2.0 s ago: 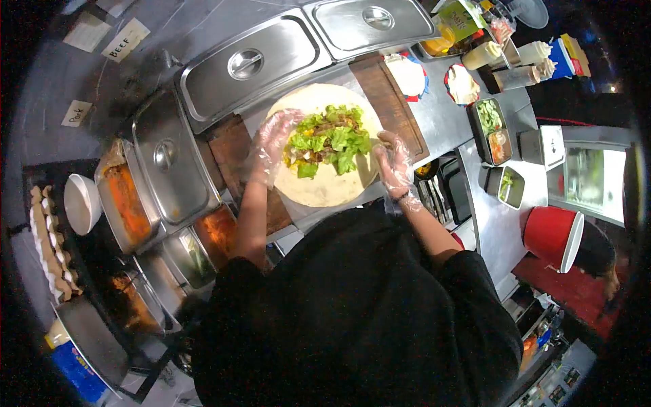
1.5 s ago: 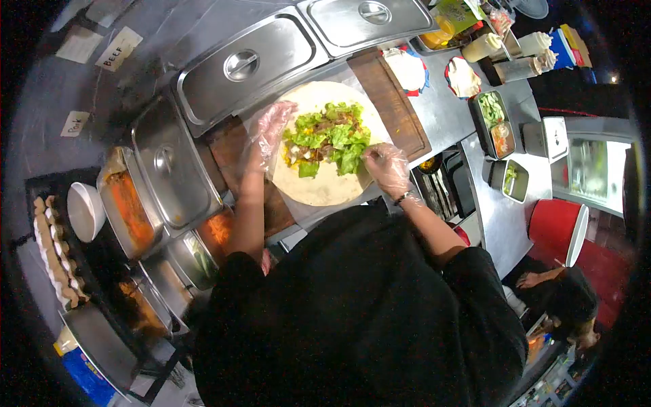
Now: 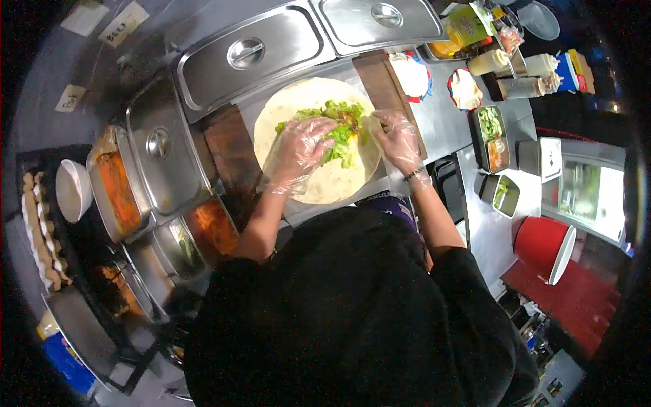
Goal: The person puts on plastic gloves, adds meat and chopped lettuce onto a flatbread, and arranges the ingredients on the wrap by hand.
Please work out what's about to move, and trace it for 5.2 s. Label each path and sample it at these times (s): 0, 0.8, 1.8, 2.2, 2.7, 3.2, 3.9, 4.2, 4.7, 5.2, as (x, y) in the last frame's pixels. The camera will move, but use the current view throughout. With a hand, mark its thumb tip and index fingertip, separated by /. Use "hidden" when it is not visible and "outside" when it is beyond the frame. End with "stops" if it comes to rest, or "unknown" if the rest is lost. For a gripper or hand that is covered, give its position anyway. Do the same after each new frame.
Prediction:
pile of chopped lettuce and meat: (328, 130) (334, 129) (337, 131) (313, 135) (317, 137) (326, 133) (322, 132) stops
handful of green lettuce leaves: (341, 132) (343, 129) (352, 131) (328, 132) (329, 134) (345, 128) (486, 140) (518, 190) (503, 193) (503, 193)
left hand: (332, 140)/(335, 123) (338, 124)/(337, 111) (339, 129)/(345, 115) (296, 139)/(280, 112) (323, 152)/(312, 112) (329, 126)/(332, 116) (314, 124)/(311, 109) (303, 138)/(294, 119) (311, 178)/(272, 132) (318, 160)/(298, 109)
right hand: (376, 128)/(376, 113) (358, 122)/(360, 116) (370, 152)/(368, 148) (344, 114)/(339, 108) (349, 148)/(337, 130) (354, 139)/(350, 128) (497, 140)/(496, 134) (524, 189)/(522, 184) (430, 165)/(442, 118) (333, 155)/(321, 101)

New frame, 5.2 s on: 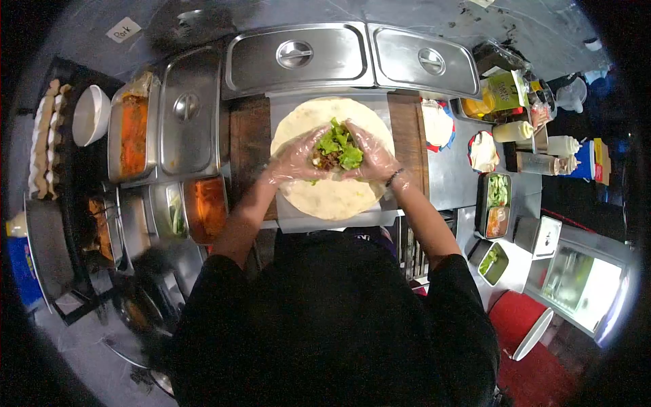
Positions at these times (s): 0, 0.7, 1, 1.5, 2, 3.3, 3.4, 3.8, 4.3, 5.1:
pile of chopped lettuce and meat: (337, 148) (334, 149) (332, 154) (337, 150) (342, 152) (351, 153) (353, 152) (358, 152) (355, 154) (340, 155)
left hand: (327, 175)/(325, 122) (318, 188)/(297, 143) (314, 180)/(303, 169) (326, 155)/(323, 143) (333, 151)/(334, 134) (359, 166)/(353, 125) (363, 166)/(358, 123) (361, 159)/(362, 135) (361, 162)/(361, 133) (332, 174)/(331, 133)
right hand: (343, 175)/(348, 121) (361, 124)/(352, 102) (338, 129)/(325, 130) (356, 139)/(345, 136) (353, 150)/(349, 139) (369, 137)/(368, 132) (363, 142)/(364, 136) (380, 152)/(376, 141) (351, 179)/(363, 126) (340, 172)/(340, 135)

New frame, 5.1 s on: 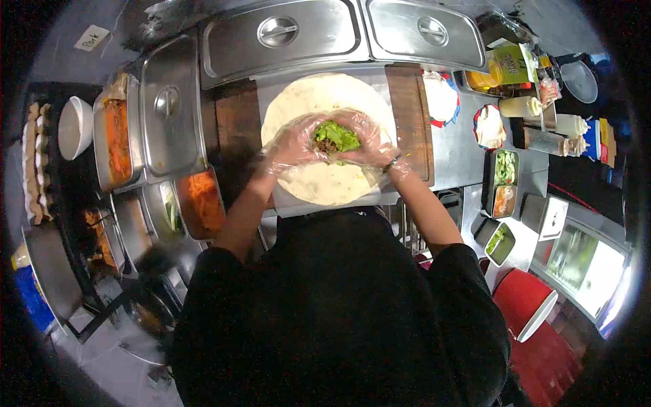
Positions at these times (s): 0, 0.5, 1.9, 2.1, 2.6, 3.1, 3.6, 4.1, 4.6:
left hand: (329, 157)/(325, 113) (326, 146)/(327, 119) (322, 141)/(327, 133) (323, 144)/(331, 127) (319, 133)/(316, 117) (370, 176)/(364, 178) (370, 194)/(365, 190) (354, 177)/(359, 177) (381, 180)/(389, 163)
right hand: (337, 155)/(334, 115) (339, 147)/(335, 113) (359, 138)/(359, 114) (362, 141)/(363, 116) (372, 134)/(386, 111) (372, 95)/(407, 74) (359, 116)/(394, 80) (430, 113)/(448, 66) (502, 151)/(483, 73)

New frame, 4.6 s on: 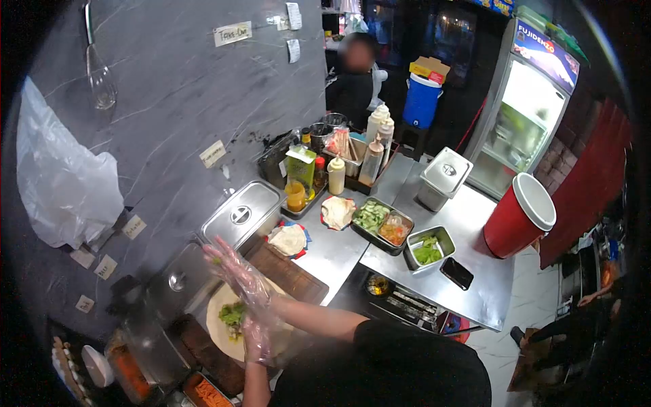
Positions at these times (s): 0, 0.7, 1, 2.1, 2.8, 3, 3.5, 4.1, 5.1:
left hand: (263, 313)/(261, 303) (279, 294)/(280, 285) (278, 291)/(281, 284) (266, 297)/(264, 292) (232, 258)/(214, 256) (239, 267)/(229, 254) (248, 279)/(247, 268) (264, 325)/(259, 313) (221, 317)/(225, 309)
right hand: (230, 256)/(217, 235) (270, 251)/(252, 222) (265, 278)/(243, 241) (250, 286)/(267, 291) (279, 287)/(272, 284) (277, 303)/(277, 301) (281, 323)/(281, 318) (261, 324)/(254, 321) (242, 318)/(233, 318)

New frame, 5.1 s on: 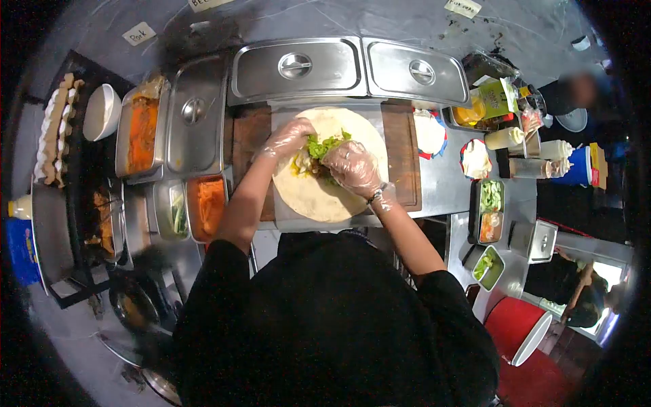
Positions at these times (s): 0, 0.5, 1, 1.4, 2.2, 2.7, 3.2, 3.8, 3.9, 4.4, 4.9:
pile of chopped lettuce and meat: (321, 154) (331, 156) (339, 161) (340, 161) (340, 162) (349, 164) (351, 164) (349, 162) (350, 163) (347, 161) (330, 163)
left hand: (304, 138)/(315, 134) (306, 163)/(321, 155) (325, 166)/(329, 147) (328, 172)/(329, 146) (331, 174)/(333, 135) (353, 183)/(367, 145) (352, 185)/(365, 152) (352, 184)/(366, 149) (352, 185)/(366, 149) (343, 188)/(350, 139) (320, 197)/(322, 141)
right hand: (334, 165)/(327, 159) (348, 167)/(343, 157) (342, 134)/(348, 129) (352, 125)/(353, 125) (372, 162)/(373, 149) (362, 174)/(371, 169) (370, 171)/(374, 168) (365, 161)/(364, 153) (365, 160)/(364, 153) (361, 179)/(377, 142) (344, 189)/(349, 135)

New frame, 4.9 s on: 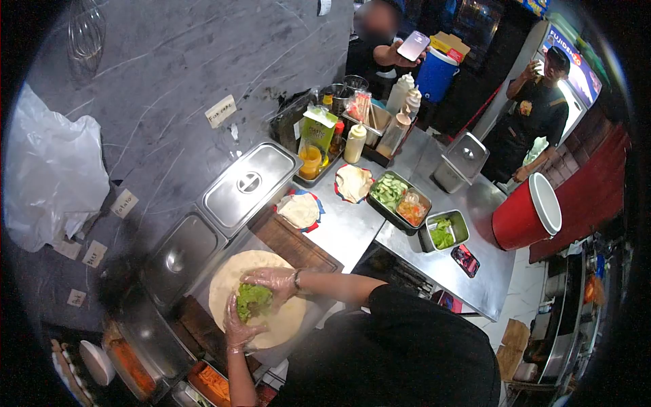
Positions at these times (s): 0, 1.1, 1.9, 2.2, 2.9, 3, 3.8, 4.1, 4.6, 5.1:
left hand: (269, 326)/(234, 293) (266, 316)/(235, 289) (262, 314)/(236, 288) (263, 313)/(236, 287) (263, 313)/(239, 287) (262, 312)/(239, 287) (266, 312)/(240, 286) (266, 310)/(241, 285) (258, 321)/(224, 295) (219, 322)/(209, 318)
right hand: (278, 308)/(243, 275) (272, 309)/(239, 283) (269, 308)/(240, 281) (268, 311)/(241, 285) (269, 309)/(242, 286) (269, 308)/(243, 286) (267, 309)/(243, 286) (268, 307)/(239, 286) (268, 288)/(256, 261) (286, 260)/(284, 252)

